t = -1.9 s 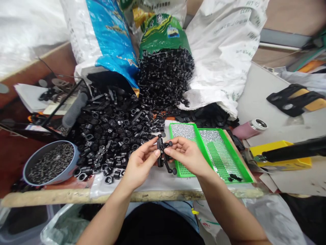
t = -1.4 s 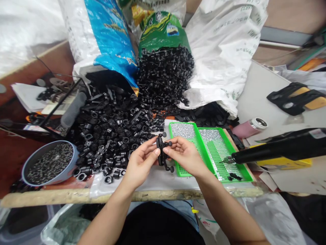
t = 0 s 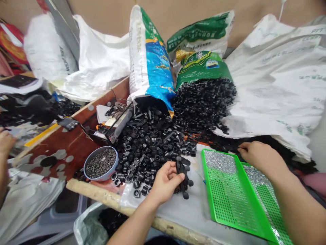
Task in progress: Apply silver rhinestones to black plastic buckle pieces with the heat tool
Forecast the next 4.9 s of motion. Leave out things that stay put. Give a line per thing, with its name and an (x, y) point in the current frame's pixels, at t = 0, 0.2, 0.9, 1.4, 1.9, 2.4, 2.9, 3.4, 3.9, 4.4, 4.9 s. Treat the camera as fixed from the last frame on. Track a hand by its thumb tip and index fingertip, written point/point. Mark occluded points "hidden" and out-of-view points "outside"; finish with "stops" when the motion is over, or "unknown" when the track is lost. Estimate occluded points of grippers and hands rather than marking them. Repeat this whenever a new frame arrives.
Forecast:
black plastic buckle body with knobbed arms: (182, 175) (181, 171) (184, 173) (186, 170) (188, 167) (189, 166) (189, 171) (197, 186) (201, 205) (205, 208) (206, 195)
black oblong plastic cover: hidden (208, 155) (184, 165) (184, 165) (187, 167) (186, 165) (188, 169) (196, 183) (200, 203) hidden hidden
black corded electric tool: outside outside outside outside outside outside outside outside outside outside (293, 184)
left hand: (189, 174)/(182, 170) (189, 170)/(182, 164) (188, 168)/(182, 160) (187, 167)/(179, 161) (185, 165)/(179, 161) (186, 166)/(181, 156) (186, 170)/(188, 160) (188, 183)/(195, 178) (197, 204)/(204, 191) (214, 214)/(210, 199) (213, 201)/(210, 189)
right hand: (234, 148)/(236, 150) (216, 159)/(216, 162) (192, 170)/(195, 172) (189, 177)/(199, 165) (193, 180)/(202, 171) (197, 178)/(199, 173) (197, 176)/(192, 168) (212, 181)/(200, 174) (217, 196)/(205, 191) outside (246, 169)/(253, 168)

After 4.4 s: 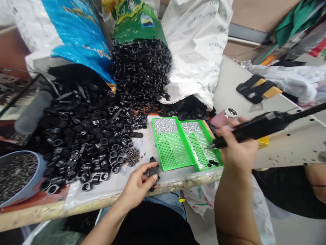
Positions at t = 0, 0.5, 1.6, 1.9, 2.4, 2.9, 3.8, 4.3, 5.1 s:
black plastic buckle body with knobbed arms: (153, 174) (155, 162) (153, 166) (154, 161) (153, 157) stops
black corded electric tool: (251, 130) (197, 131) (173, 143) (200, 130) (195, 127) (192, 135) (182, 120) (178, 122) (176, 129)
left hand: (159, 175)/(157, 164) (160, 164)/(159, 156) (158, 166)/(158, 164) (156, 162)/(156, 153) (155, 158)/(154, 149) (155, 158)/(154, 149) (155, 159)/(153, 147) (156, 159)/(154, 150) (156, 159)/(155, 150)
right hand: (225, 130)/(247, 123) (177, 130)/(181, 128) (148, 149)/(155, 151) (170, 133)/(175, 129) (175, 128)/(180, 128) (168, 138)/(172, 135) (162, 124)/(167, 122) (160, 124)/(165, 123) (153, 134)/(159, 132)

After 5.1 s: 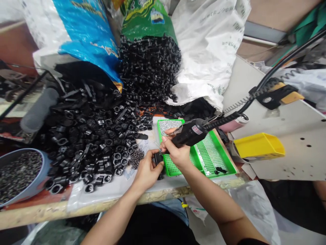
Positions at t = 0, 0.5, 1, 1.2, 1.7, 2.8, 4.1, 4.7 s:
black plastic buckle body with knobbed arms: (158, 161) (157, 160) (158, 160) (157, 160) (158, 160) (152, 167) (158, 170) (134, 158)
black corded electric tool: (187, 135) (202, 129) (187, 127) (188, 127) (200, 129) (244, 122) (203, 150) (290, 137)
left hand: (161, 162)/(159, 153) (160, 161)/(157, 152) (161, 161)/(158, 151) (161, 161)/(158, 151) (161, 161)/(158, 151) (154, 162)/(155, 150) (161, 171)/(159, 159) (138, 166)/(129, 143)
right hand: (160, 138)/(166, 135) (175, 129)/(179, 127) (166, 128)/(172, 127) (166, 128)/(172, 127) (171, 128)/(177, 127) (207, 121)/(213, 119) (171, 147)/(176, 142) (144, 141)/(142, 138)

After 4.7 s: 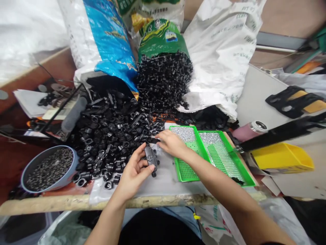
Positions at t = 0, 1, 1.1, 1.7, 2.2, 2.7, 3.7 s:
black plastic buckle body with knobbed arms: (151, 158) (142, 149) (144, 148) (157, 148) (159, 149) (161, 150) (167, 154)
black plastic ring collar: hidden (147, 145) (149, 145) (162, 146) (165, 149) (167, 151) (173, 155)
left hand: (154, 165)/(146, 144) (147, 155)/(135, 137) (149, 155)/(138, 136) (160, 156)/(153, 137) (162, 158)/(157, 138) (163, 160)/(159, 139) (168, 163)/(169, 143)
right hand: (158, 143)/(156, 140) (151, 150)/(148, 149) (153, 152)/(149, 151) (163, 153)/(163, 146) (166, 155)/(166, 146) (168, 157)/(167, 147) (175, 160)/(174, 151)

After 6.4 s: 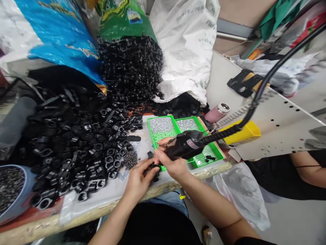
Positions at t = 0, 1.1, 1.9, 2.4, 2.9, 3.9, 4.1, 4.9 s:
black corded electric tool: (183, 146) (244, 122) stops
left hand: (157, 167)/(158, 159) (152, 167)/(144, 150) unknown
right hand: (157, 150)/(161, 145) (182, 147)/(202, 126) (132, 130)/(130, 130) (117, 114)/(109, 113) (121, 104)/(118, 101) (145, 94)/(151, 89) (138, 98)/(144, 96) (133, 159)/(135, 142)

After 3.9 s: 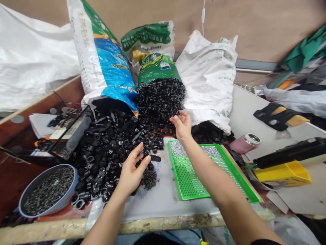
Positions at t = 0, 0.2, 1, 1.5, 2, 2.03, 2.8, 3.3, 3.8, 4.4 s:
bunch of black plastic buckle pieces: hidden hidden (161, 164) (147, 169) (150, 173) (150, 173) (156, 173) (153, 174) (150, 176) (158, 181)
left hand: (149, 155)/(144, 142) (149, 151)/(143, 140) (162, 173)/(157, 157) (148, 168)/(146, 158) (152, 176)/(148, 160) (152, 176)/(149, 160) (156, 175)/(153, 160) (152, 172)/(147, 161) (148, 175)/(146, 164) (159, 180)/(157, 172)
right hand: (171, 117)/(176, 114) (165, 120)/(170, 119) (161, 174)/(163, 159) (177, 176)/(176, 178) (174, 176)/(174, 179) (173, 176)/(173, 179) (168, 179)/(166, 178) (171, 184)/(162, 179) (164, 177)/(161, 178) (164, 172)/(161, 172)

